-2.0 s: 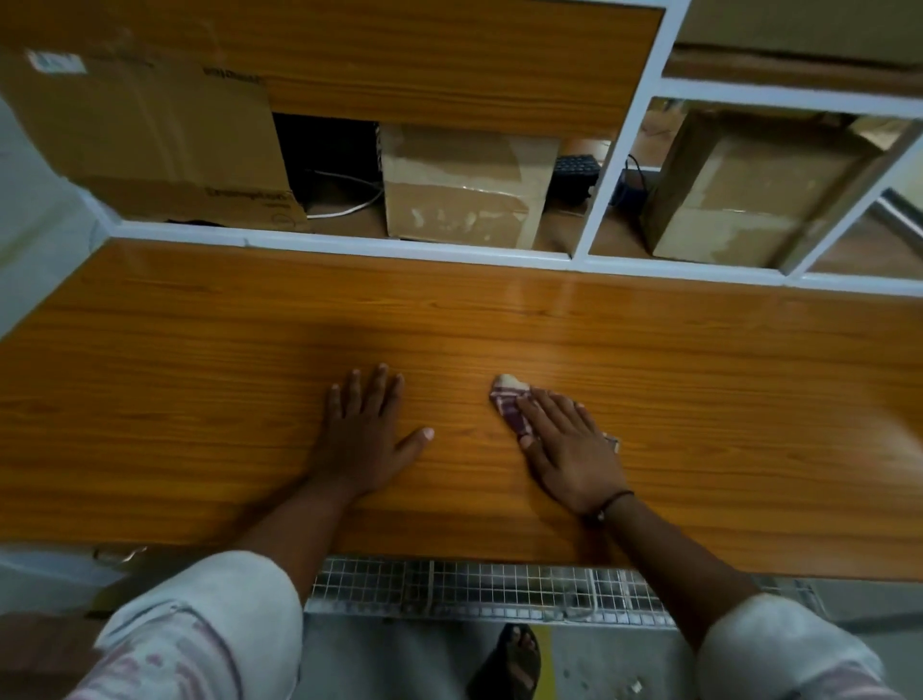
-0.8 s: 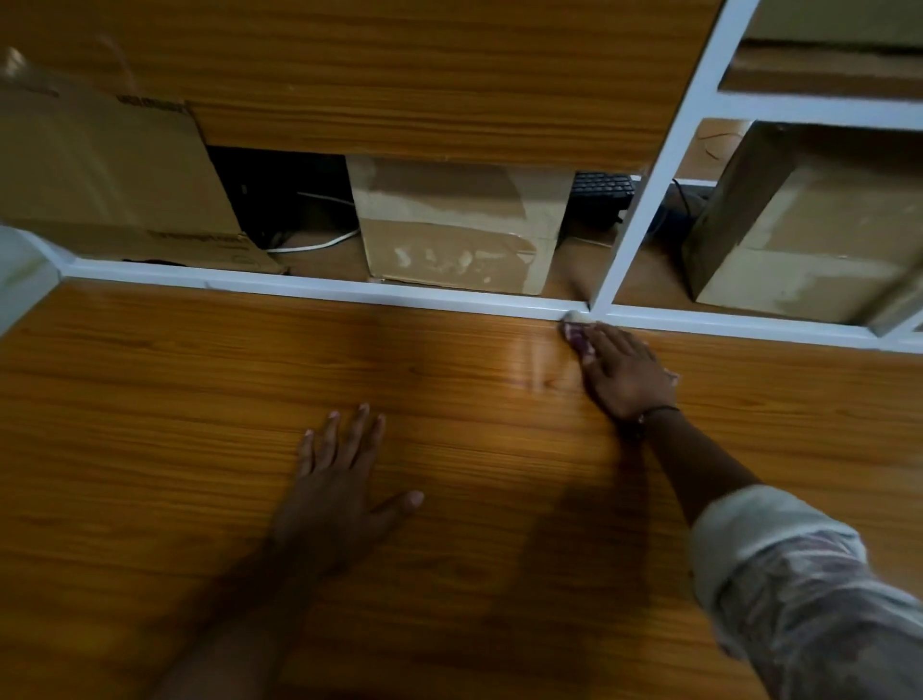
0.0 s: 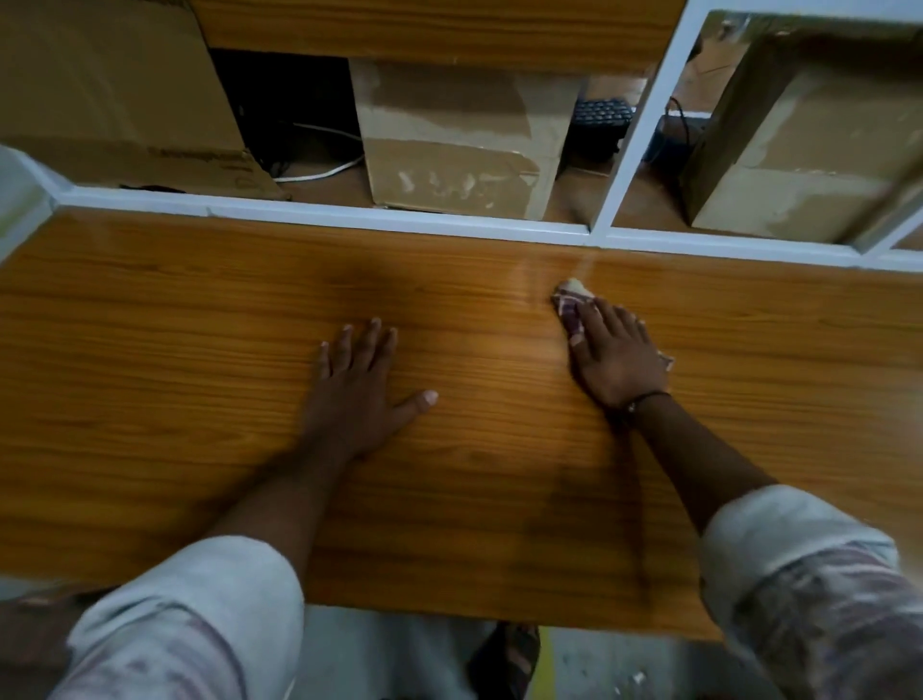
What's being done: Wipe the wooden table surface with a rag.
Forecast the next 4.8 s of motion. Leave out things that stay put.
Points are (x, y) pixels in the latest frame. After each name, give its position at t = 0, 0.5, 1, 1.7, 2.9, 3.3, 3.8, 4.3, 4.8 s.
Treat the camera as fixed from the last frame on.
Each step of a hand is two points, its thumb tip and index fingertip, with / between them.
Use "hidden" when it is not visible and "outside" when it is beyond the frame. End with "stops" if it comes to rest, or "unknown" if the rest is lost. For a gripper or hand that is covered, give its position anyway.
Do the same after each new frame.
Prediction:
purple and white checked rag: (574, 306) (600, 399) (598, 447) (530, 288) (568, 270) (608, 258) (630, 343) (660, 446) (671, 515)
left hand: (431, 393)/(389, 326) (429, 411)/(387, 346) (458, 478)/(435, 373) (506, 507)/(510, 380) (502, 486)/(507, 376) (501, 488)/(509, 379) (504, 489)/(508, 375) (545, 585)/(534, 435) (637, 613)/(620, 453)
right hand: (576, 332)/(585, 306) (603, 438)/(614, 399) (607, 493)/(614, 446) (537, 314)/(538, 288) (590, 293)/(575, 270) (622, 276)/(612, 262) (647, 375)/(638, 344) (682, 495)/(670, 444) (706, 572)/(687, 509)

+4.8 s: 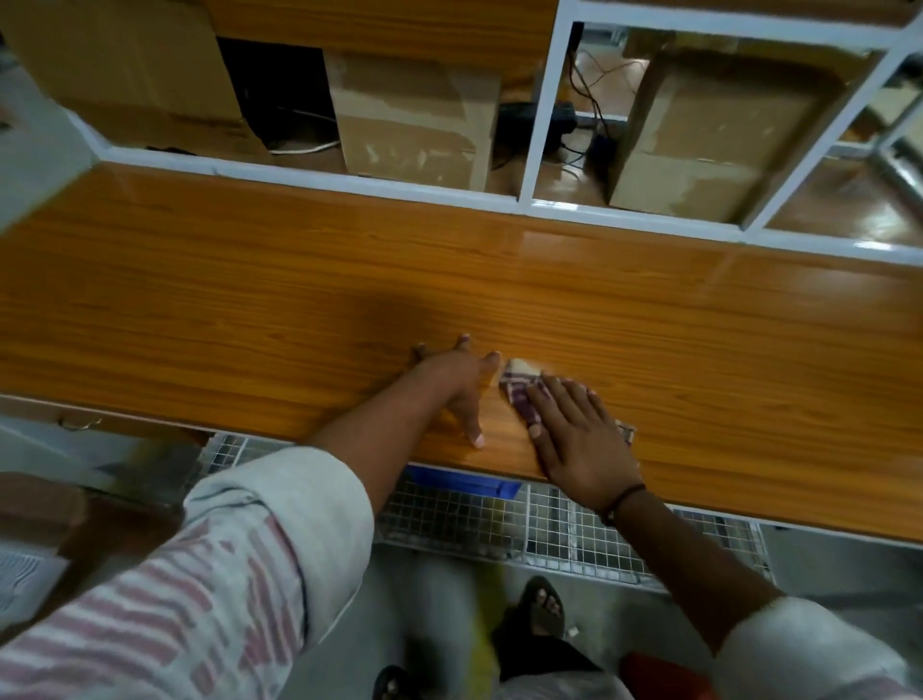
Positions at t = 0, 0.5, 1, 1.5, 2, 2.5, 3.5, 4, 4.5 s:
purple and white checked rag: (522, 388) (564, 286) (508, 229) (560, 222) (550, 253) (573, 267) (596, 259) (577, 353) (629, 377)
left hand: (481, 447)/(496, 348) (487, 433)/(506, 337) (518, 383)/(520, 301) (518, 381)/(517, 304) (522, 379)/(518, 302) (522, 381)/(518, 302) (519, 382)/(516, 304) (517, 384)/(512, 306) (530, 388)/(508, 314)
right hand: (538, 425)/(538, 389) (575, 311)/(575, 287) (517, 251)/(510, 232) (573, 241)/(565, 227) (567, 276)/(556, 255) (599, 286)/(582, 264) (613, 284)/(602, 264) (607, 382)/(588, 353) (651, 413)/(640, 377)

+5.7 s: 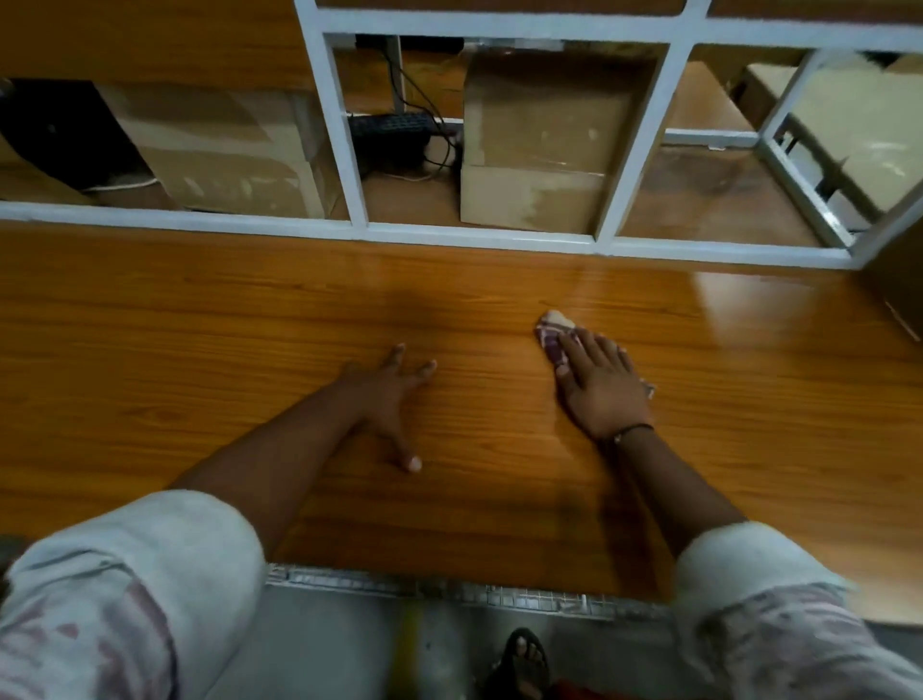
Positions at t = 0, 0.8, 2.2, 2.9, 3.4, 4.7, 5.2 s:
purple and white checked rag: (555, 336) (505, 259) (519, 258) (587, 362) (604, 279) (578, 279) (626, 280)
left hand: (415, 468)/(434, 359) (420, 468)/(440, 359) (420, 470)/(437, 362) (453, 446)/(448, 352) (554, 406)/(550, 322) stops
right hand: (564, 366)/(568, 338) (514, 280)/(512, 258) (530, 280)/(525, 264) (611, 391)/(600, 360) (611, 298)/(607, 277) (594, 298)/(588, 277) (633, 300)/(633, 282)

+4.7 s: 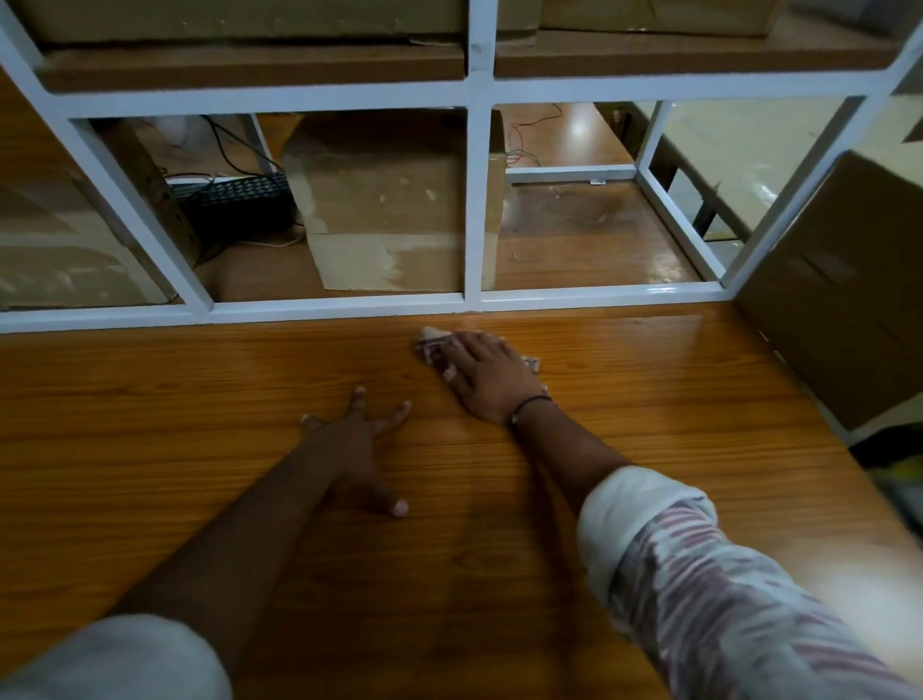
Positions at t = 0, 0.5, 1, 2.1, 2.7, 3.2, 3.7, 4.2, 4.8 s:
purple and white checked rag: (436, 348) (487, 343) (543, 344) (577, 516) (533, 532) (608, 394) (503, 326) (658, 304) (704, 302)
left hand: (405, 512)/(407, 401) (403, 511)/(406, 401) (402, 512)/(406, 402) (383, 614)/(399, 467) (391, 609)/(419, 455) (463, 504)/(482, 391) (488, 480)/(502, 375) (491, 474)/(501, 373) (493, 473)/(501, 372)
right hand: (452, 368)/(450, 342) (493, 366)/(498, 343) (555, 357)/(555, 342) (570, 566)/(589, 516) (529, 589)/(550, 531) (601, 427)/(620, 397) (520, 347)/(515, 323) (656, 322)/(667, 304) (703, 313)/(710, 296)

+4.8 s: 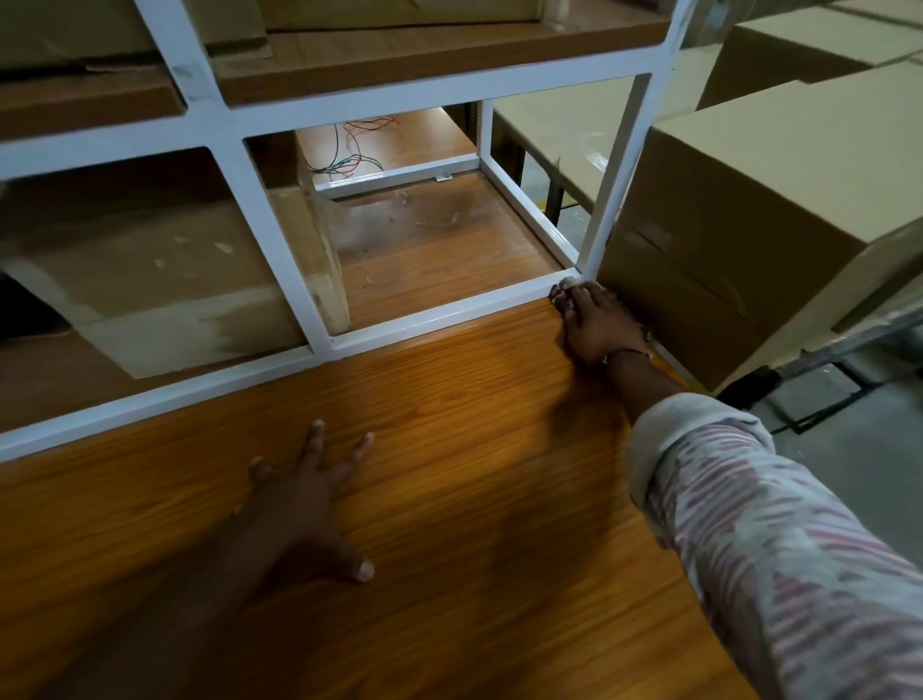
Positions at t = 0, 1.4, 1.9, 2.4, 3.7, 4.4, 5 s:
purple and white checked rag: (565, 294) (626, 342) (592, 461) (748, 512) (585, 326) (560, 365) (634, 449)
left hand: (373, 576)/(369, 434) (374, 581)/(371, 434) (439, 604)/(420, 449) (545, 665)/(526, 488) (538, 650)/(541, 488) (539, 659)/(536, 492) (453, 642)/(468, 482)
right hand: (567, 307)/(571, 286) (625, 367)/(634, 342) (598, 505)/(608, 457) (739, 550)/(760, 505) (588, 348)/(593, 322) (573, 393)/(573, 363) (642, 489)/(648, 440)

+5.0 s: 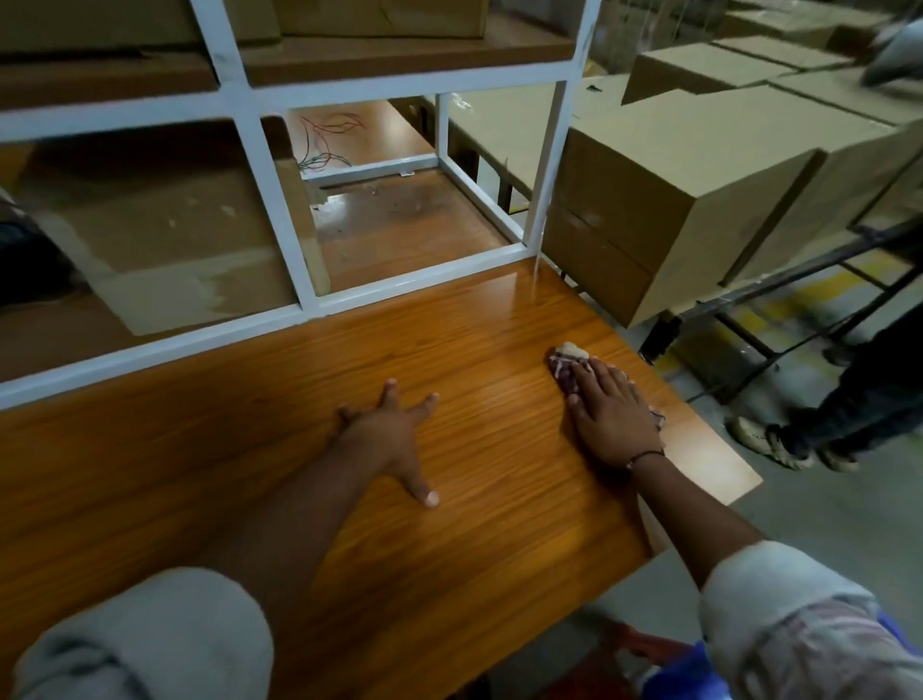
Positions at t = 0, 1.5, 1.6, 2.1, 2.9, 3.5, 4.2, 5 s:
purple and white checked rag: (568, 367) (402, 557) (384, 576) (394, 323) (300, 413) (151, 678) (128, 432) (214, 423)
left hand: (433, 504)/(439, 395) (336, 581)/(326, 441) (296, 593)/(288, 450) (260, 571)/(277, 438) (255, 586)/(266, 451) outside/(124, 580) (30, 664)/(79, 503) outside/(12, 555)
right hand: (574, 393)/(579, 360) (437, 596)/(411, 542) (428, 606)/(399, 553) (401, 341)/(403, 317) (323, 435)/(310, 402) outside/(181, 652) (154, 455)/(153, 422) (223, 450)/(237, 414)

